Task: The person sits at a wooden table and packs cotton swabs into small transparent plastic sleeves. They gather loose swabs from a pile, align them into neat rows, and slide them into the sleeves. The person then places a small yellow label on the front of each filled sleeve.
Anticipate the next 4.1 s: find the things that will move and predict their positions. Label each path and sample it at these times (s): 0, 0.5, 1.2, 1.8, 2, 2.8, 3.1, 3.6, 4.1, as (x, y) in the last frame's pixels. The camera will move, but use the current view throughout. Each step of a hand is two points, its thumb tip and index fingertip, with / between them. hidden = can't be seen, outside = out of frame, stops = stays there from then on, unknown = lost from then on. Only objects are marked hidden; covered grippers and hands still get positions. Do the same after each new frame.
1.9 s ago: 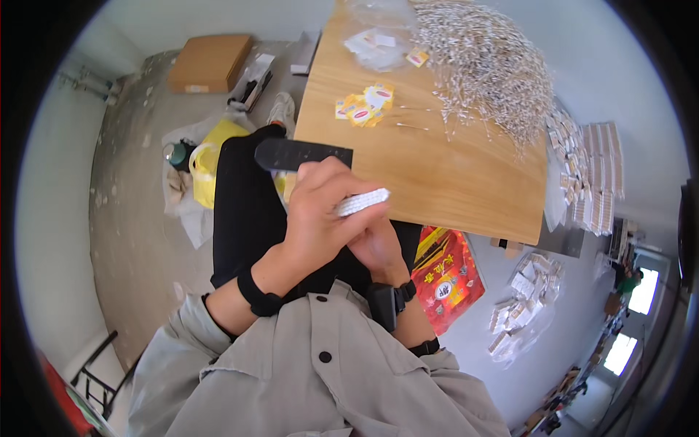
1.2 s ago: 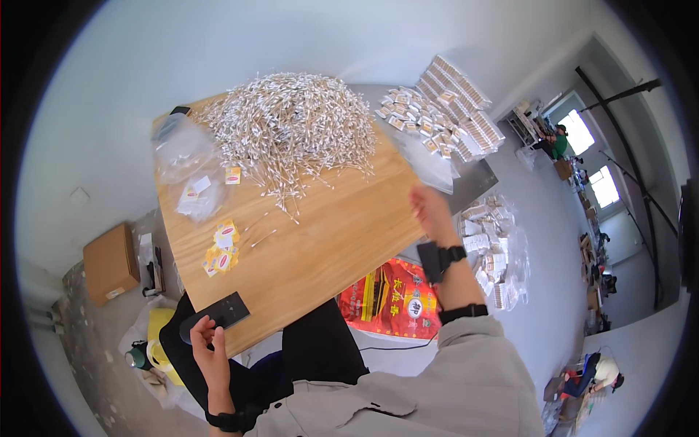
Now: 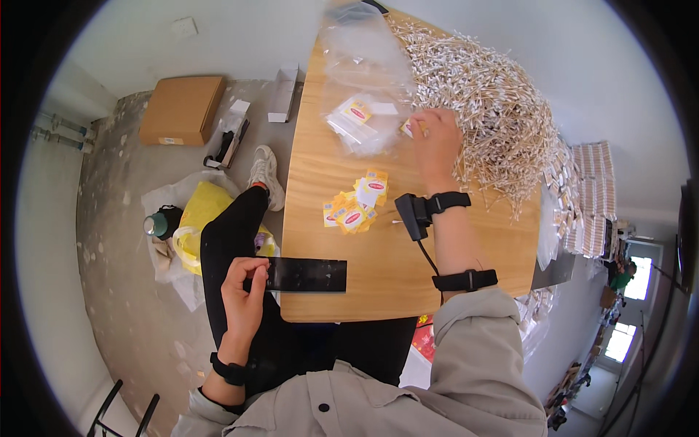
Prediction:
clear plastic sleeve: (417, 127) (364, 224) (335, 251) (335, 286) (334, 288) (331, 296) stops
small yellow label: (413, 128) (390, 173) (349, 255) (335, 289) (332, 290) (334, 299) stops
left hand: (263, 269)/(265, 263) (343, 270)/(334, 236) (321, 254)/(325, 252) (330, 304)/(332, 257) (326, 300)/(329, 262) (335, 302)/(334, 301) (336, 304)/(333, 303) (334, 302)/(324, 304) (338, 308)/(324, 307)
right hand: (415, 125)/(417, 120) (379, 237)/(376, 232) (361, 268)/(351, 261) (342, 292)/(337, 287) (345, 290)/(340, 287) (349, 292)/(346, 284) (351, 297)/(341, 290) (341, 305)/(338, 295) (338, 300)/(336, 296)

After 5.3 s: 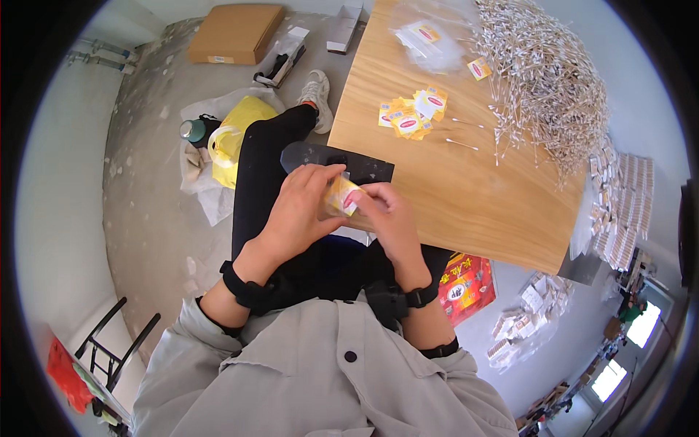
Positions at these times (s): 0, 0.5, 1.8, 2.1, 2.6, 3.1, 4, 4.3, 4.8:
clear plastic sleeve: (335, 193) (264, 170) (307, 164) (313, 162) stops
small yellow label: (344, 196) (394, 193) (419, 113) stops
bunch of cotton swabs: hidden hidden hidden hidden hidden (506, 144) (489, 147) (486, 160) (495, 158)
left hand: (338, 218)/(342, 167) (275, 191)/(270, 144) (334, 223)/(336, 163) (367, 227)/(376, 167) (438, 208)/(450, 165) unknown
right hand: (356, 192)/(355, 193) (406, 192)/(400, 196) (439, 131)/(443, 124) (462, 140)/(474, 126) (490, 148)/(511, 149) (511, 160)/(516, 158) (484, 151)/(495, 143) (482, 162)/(490, 160) (490, 164)/(502, 159)

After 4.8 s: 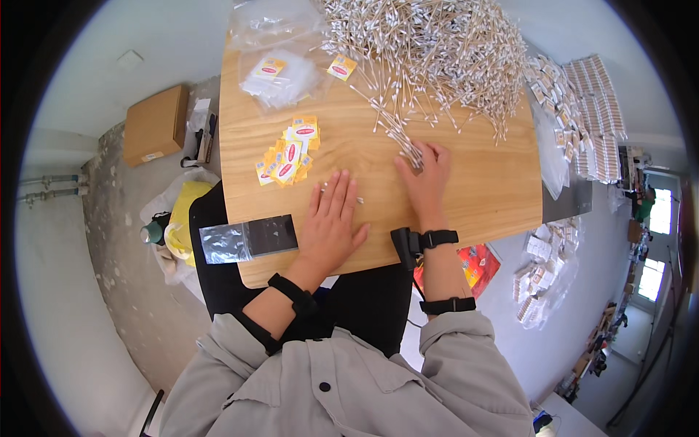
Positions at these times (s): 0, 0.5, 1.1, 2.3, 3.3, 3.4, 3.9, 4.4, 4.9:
bunch of cotton swabs: (406, 147) (350, 173) (344, 193) (343, 193) (352, 193) (352, 190) (354, 197) (356, 195) (362, 197)
left hand: (366, 225)/(355, 182) (365, 225)/(355, 182) (354, 253)/(357, 215) (357, 245)/(355, 204) (367, 231)/(356, 178) (366, 232)/(352, 174) (361, 232)/(351, 173) (363, 232)/(351, 174) (363, 222)/(344, 171)
right hand: (404, 157)/(415, 144) (368, 184)/(368, 175) (337, 181)/(356, 149) (363, 177)/(362, 169) (367, 162)/(369, 156) (367, 172)/(370, 163) (376, 211)/(382, 204) (395, 180)/(397, 176) (420, 178)/(408, 164)

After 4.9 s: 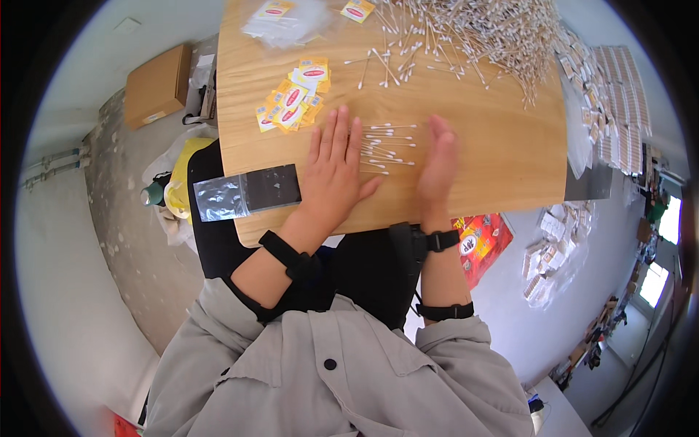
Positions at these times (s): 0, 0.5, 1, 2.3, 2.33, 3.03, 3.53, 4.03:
bunch of cotton swabs: (377, 147) (375, 144) (369, 148) (363, 147) (363, 147) (362, 148) (353, 154) (321, 170)
left hand: (376, 176)/(357, 117) (382, 177)/(377, 114) (370, 178)/(352, 118) (346, 199)/(321, 133) (349, 199)/(321, 134) (368, 186)/(329, 119) (365, 190)/(344, 131) (344, 207)/(309, 146)
right hand: (443, 132)/(430, 116) (443, 136)/(427, 113) (419, 129)/(407, 109) (375, 181)/(379, 178) (378, 179)/(381, 176) (424, 133)/(408, 111) (386, 134)/(379, 114) (346, 142)/(347, 130)

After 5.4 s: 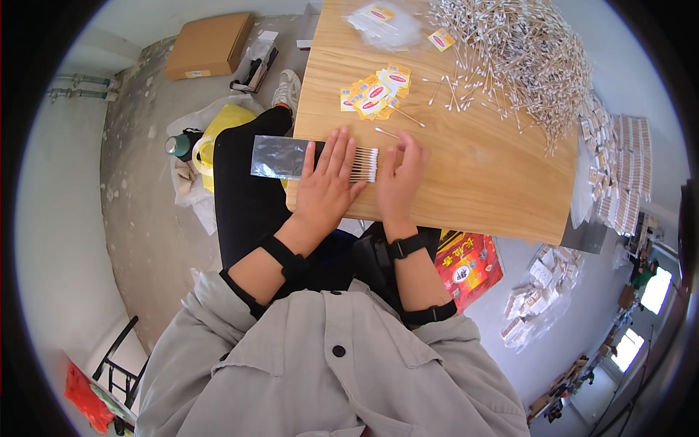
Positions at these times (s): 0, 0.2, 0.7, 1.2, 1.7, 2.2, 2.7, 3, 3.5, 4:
bunch of cotton swabs: (354, 164) (354, 165) (346, 163) (350, 164) (353, 162) (350, 160) (337, 160) (330, 160) (326, 158) (316, 157)
left hand: (364, 184)/(352, 139) (363, 183)/(352, 140) (347, 184)/(341, 137) (365, 204)/(352, 147) (319, 169)/(303, 160) (307, 160)/(299, 157) (307, 161)/(299, 161) (310, 161)/(300, 162) (309, 161)/(301, 161) (309, 169)/(301, 163)
right hand: (389, 150)/(398, 130) (384, 141)/(392, 115) (379, 143)/(379, 114) (380, 139)/(384, 116) (377, 135)/(379, 115) (374, 134)/(375, 111) (357, 134)/(359, 111) (348, 132)/(351, 110) (348, 127)/(352, 106) (338, 126)/(342, 106)

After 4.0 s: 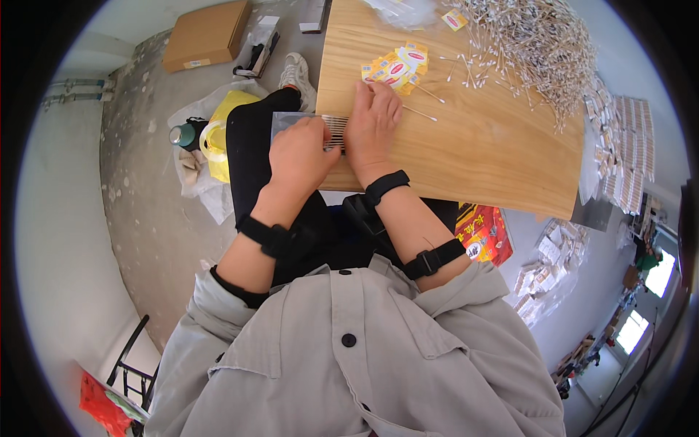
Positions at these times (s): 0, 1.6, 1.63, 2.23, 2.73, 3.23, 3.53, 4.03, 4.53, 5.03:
small yellow label: (396, 70) (396, 70) (396, 70) (396, 70) (396, 70) (396, 70) (396, 70) (396, 66) (378, 129) (381, 137)
left hand: (330, 146)/(321, 141) (304, 123)/(307, 125) (304, 122)/(308, 125) (299, 137)/(312, 142) (295, 131)/(304, 135) (299, 119)/(305, 124) (284, 122)/(296, 124) (268, 121)/(287, 121) (273, 119)/(286, 122) (275, 117)/(287, 121)
right hand: (357, 102)/(360, 82) (363, 136)/(377, 115) (362, 136)/(374, 115) (363, 127)/(371, 107) (368, 127)/(373, 109) (354, 115)/(361, 94) (380, 109)/(393, 93) (389, 71)/(403, 54) (379, 116)/(381, 107) (386, 129)/(391, 123)

